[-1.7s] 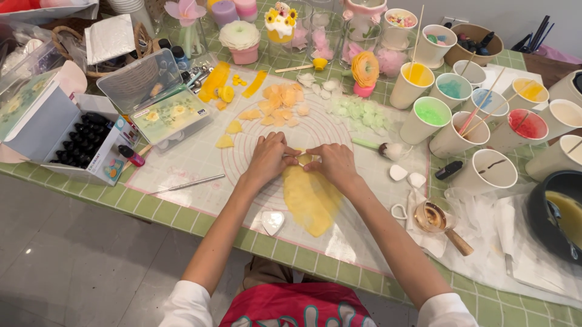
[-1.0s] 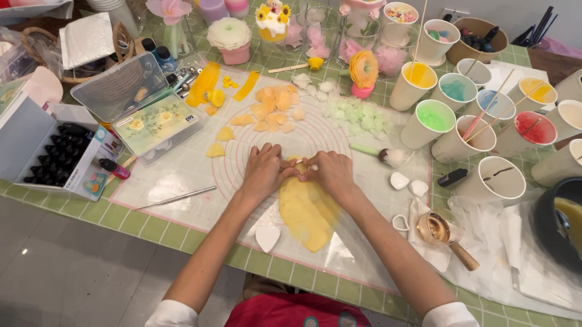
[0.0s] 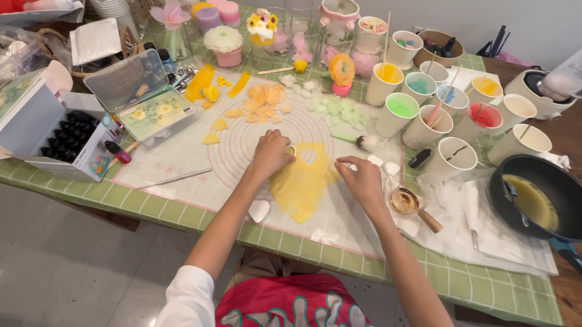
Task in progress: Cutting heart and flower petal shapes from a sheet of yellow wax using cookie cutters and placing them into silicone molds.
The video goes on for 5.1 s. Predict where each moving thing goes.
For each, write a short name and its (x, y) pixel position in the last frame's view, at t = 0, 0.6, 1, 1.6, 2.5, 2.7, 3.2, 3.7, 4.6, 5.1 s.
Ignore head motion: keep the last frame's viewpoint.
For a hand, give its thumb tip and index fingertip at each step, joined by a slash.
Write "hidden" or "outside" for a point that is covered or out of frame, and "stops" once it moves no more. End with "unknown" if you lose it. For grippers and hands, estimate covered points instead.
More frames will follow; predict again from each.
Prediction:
white petal-shaped cookie cutter: (290, 151) (293, 151) (290, 143) (316, 165) (302, 169) (277, 163) (261, 167) (244, 172) stops
white silicone petal mold half: (353, 167) (356, 175) (356, 178) (346, 179) (337, 177) (336, 177) (331, 183) stops
yellow wax petal: hidden hidden (289, 144) (315, 166) (310, 163) (309, 163) (309, 163) (324, 182) stops
left hand: (293, 161)/(288, 147) (295, 160)/(292, 144) (288, 139)/(287, 130) (320, 167)/(324, 161) (304, 163)/(314, 157) (279, 155)/(287, 146) (281, 158)/(282, 155) (322, 178)/(319, 175) (327, 178)/(322, 173) (311, 168)/(309, 164)
right hand: (338, 165)/(341, 161) (344, 174)/(345, 171) (338, 174)/(343, 165) (322, 178)/(322, 157) (320, 171)/(314, 174) (323, 165)/(317, 170) (320, 167)/(314, 172) (338, 168)/(317, 166) (342, 169)/(323, 167) (338, 172)/(317, 170)

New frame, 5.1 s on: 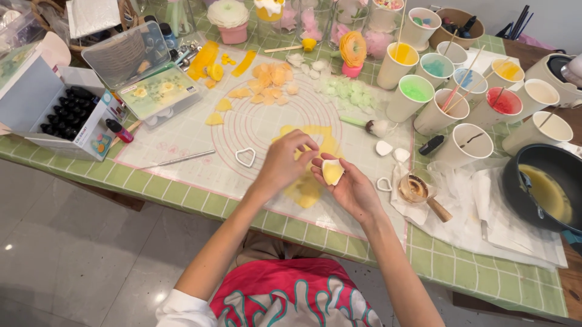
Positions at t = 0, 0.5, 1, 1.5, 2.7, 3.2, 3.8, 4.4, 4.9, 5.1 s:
left hand: (316, 155)/(315, 151) (320, 187)/(317, 179) (324, 182)/(322, 178) (324, 185)/(328, 177) (328, 193)/(334, 179) (327, 198)/(332, 182) (305, 172)/(312, 154) (316, 170)/(321, 158) (278, 191)/(279, 170) (276, 196)/(277, 175)

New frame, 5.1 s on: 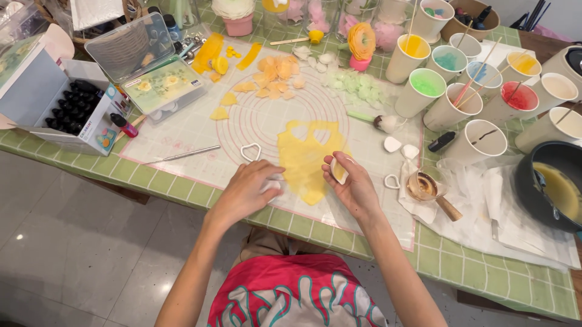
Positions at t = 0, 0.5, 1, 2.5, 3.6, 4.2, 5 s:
white silicone petal mold half: (338, 170) (338, 169) (338, 166) (338, 171) (342, 171) (341, 170) (349, 156)
white silicone petal mold half: (272, 187) (272, 187) (272, 187) (343, 166) (345, 167) (344, 167) (352, 151)
left hand: (280, 193)/(281, 171) (330, 183)/(335, 168) (326, 180)/(337, 165) (345, 178)/(342, 152) (344, 163)/(340, 156) (341, 164)/(338, 156) (356, 160)/(347, 128)
right hand: (342, 156)/(334, 155) (348, 153)/(332, 151) (343, 158)/(330, 147) (357, 155)/(335, 150) (349, 164)/(339, 156) (348, 163)/(338, 155) (361, 146)/(343, 139)

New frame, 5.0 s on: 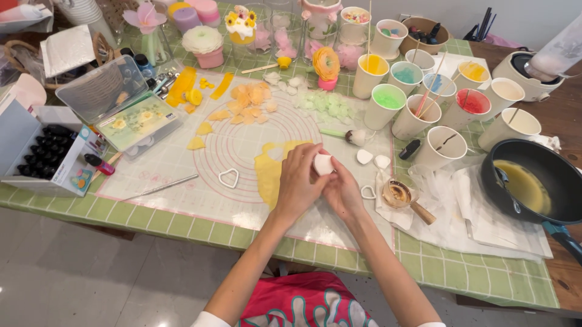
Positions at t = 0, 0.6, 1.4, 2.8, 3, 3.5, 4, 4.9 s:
white silicone petal mold half: (325, 168) (319, 168) (323, 174) (321, 180) (321, 180) (323, 181) (324, 174) (330, 189)
white silicone petal mold half: (323, 163) (303, 155) (234, 190) stops
yellow wax petal: hidden (318, 168) (320, 173) (314, 178) (315, 178) (317, 181) (312, 173) (300, 170)
left hand: (330, 171)/(318, 142) (301, 165)/(298, 151) (310, 171)/(309, 162) (306, 176)/(307, 166) (306, 178)/(308, 165) (315, 180)/(318, 167) (305, 170)/(304, 168) (303, 165)/(301, 155)
right hand: (335, 158)/(318, 153) (334, 167)/(315, 155) (338, 173)/(321, 160) (329, 181)/(318, 168) (329, 182)/(319, 168) (331, 181)/(321, 172) (333, 168)/(315, 166) (313, 185)/(313, 177)

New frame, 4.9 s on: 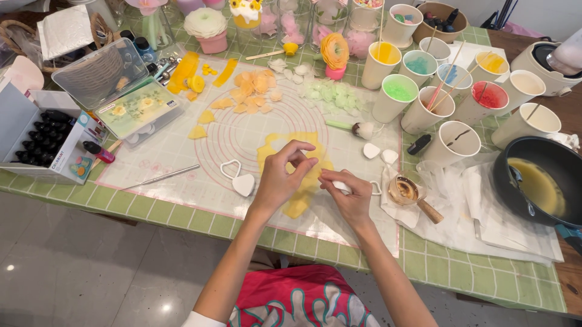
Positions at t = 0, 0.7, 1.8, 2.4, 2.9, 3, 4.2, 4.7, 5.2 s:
white petal-shaped cookie cutter: (231, 168) (231, 168) (231, 168) (251, 157) (277, 159) stops
white silicone petal mold half: (341, 186) (343, 182) (352, 168) (345, 171) (327, 169) (327, 169) (294, 160) (291, 162) (299, 161)
yellow wax petal: (312, 167) (315, 166) (225, 127) stops
left hand: (314, 161)/(312, 150) (314, 159)/(310, 152) (223, 132)/(215, 127) (260, 164)/(251, 151) (285, 165)/(277, 152) (285, 165)/(277, 152) (271, 166)/(272, 154) (272, 165)/(270, 159) (271, 166)/(268, 161)
right hand: (323, 181)/(323, 173) (325, 177)/(326, 168) (361, 157)/(348, 149) (354, 159)/(343, 159) (309, 171)/(309, 163) (309, 170)/(309, 163) (279, 174)/(284, 154) (279, 176)/(286, 161) (279, 176)/(288, 159)

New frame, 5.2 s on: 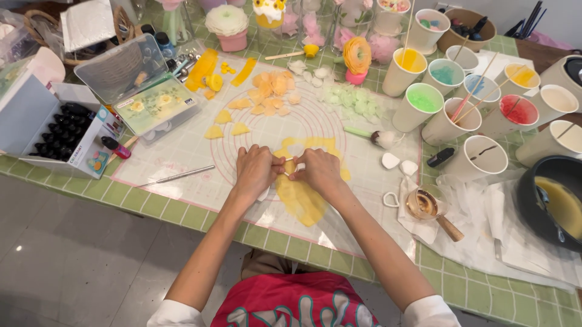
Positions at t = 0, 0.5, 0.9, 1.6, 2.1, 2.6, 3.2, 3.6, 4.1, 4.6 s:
white petal-shaped cookie cutter: (289, 166) (289, 165) (290, 165) (290, 163) (290, 164) (288, 165) (287, 154) (309, 163) (308, 165) (308, 168)
white silicone petal mold half: (311, 166) (319, 165) (326, 165) (366, 180) (364, 181) (364, 182) (362, 183) (349, 181) (330, 165) (327, 168)
left hand: (283, 169)/(280, 164) (280, 166)/(283, 161) (287, 173)/(287, 160) (290, 176)/(290, 156) (290, 175)/(291, 156) (288, 171)/(287, 156) (293, 167)/(290, 149) (312, 176)/(309, 157) (311, 179)/(307, 159) (315, 185)/(309, 161)
right hand: (290, 179)/(300, 163) (291, 178)/(297, 161) (311, 173)/(316, 156) (347, 179)/(347, 170) (346, 180)/(345, 173) (345, 181)/(345, 175) (344, 182)/(344, 175) (329, 185)/(333, 170) (316, 174)/(315, 159) (316, 178)/(318, 167)

